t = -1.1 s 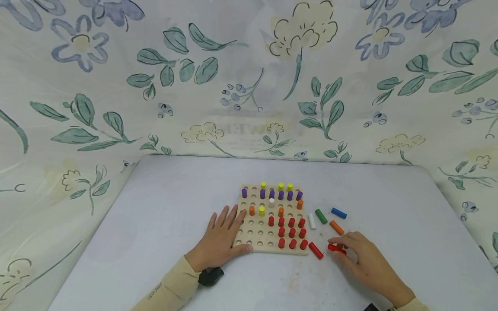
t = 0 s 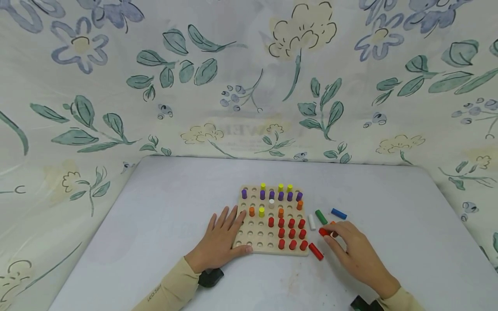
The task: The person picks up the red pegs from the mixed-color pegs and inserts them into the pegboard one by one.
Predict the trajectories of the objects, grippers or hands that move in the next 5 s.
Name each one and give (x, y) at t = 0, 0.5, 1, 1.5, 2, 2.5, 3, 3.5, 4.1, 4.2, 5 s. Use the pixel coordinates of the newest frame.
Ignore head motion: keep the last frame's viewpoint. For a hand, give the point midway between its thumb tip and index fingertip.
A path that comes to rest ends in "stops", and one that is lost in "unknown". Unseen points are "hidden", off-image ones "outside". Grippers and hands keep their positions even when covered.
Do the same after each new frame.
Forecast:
red wooden peg: (326, 232) (319, 225) (308, 222) (300, 220) (292, 220) (284, 221) (276, 222) (273, 226) (272, 228) stops
right hand: (308, 232) (302, 227) (292, 222) (284, 221) (277, 221) (269, 221) (262, 222) (259, 226) (257, 228) stops

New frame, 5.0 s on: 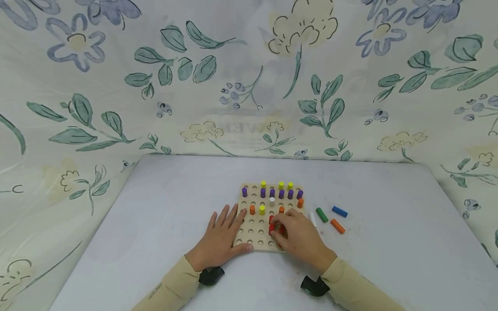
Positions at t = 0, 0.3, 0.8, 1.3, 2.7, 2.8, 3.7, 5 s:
right hand: (259, 229) (259, 226) (265, 222) (278, 221) (302, 228) (302, 230) (299, 243) (299, 247)

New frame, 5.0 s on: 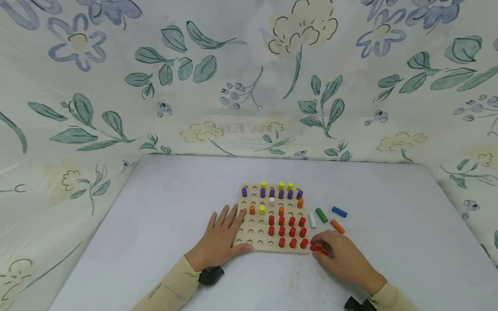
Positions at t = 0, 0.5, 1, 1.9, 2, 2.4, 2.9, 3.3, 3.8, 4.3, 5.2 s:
red wooden peg: (318, 249) (321, 243) (321, 234) (311, 228) (309, 228) (305, 227) (297, 227) (292, 228) (285, 229) (281, 230) (274, 235)
right hand: (298, 247) (301, 240) (303, 233) (295, 227) (293, 227) (289, 226) (281, 226) (277, 227) (269, 228) (267, 230) (259, 236)

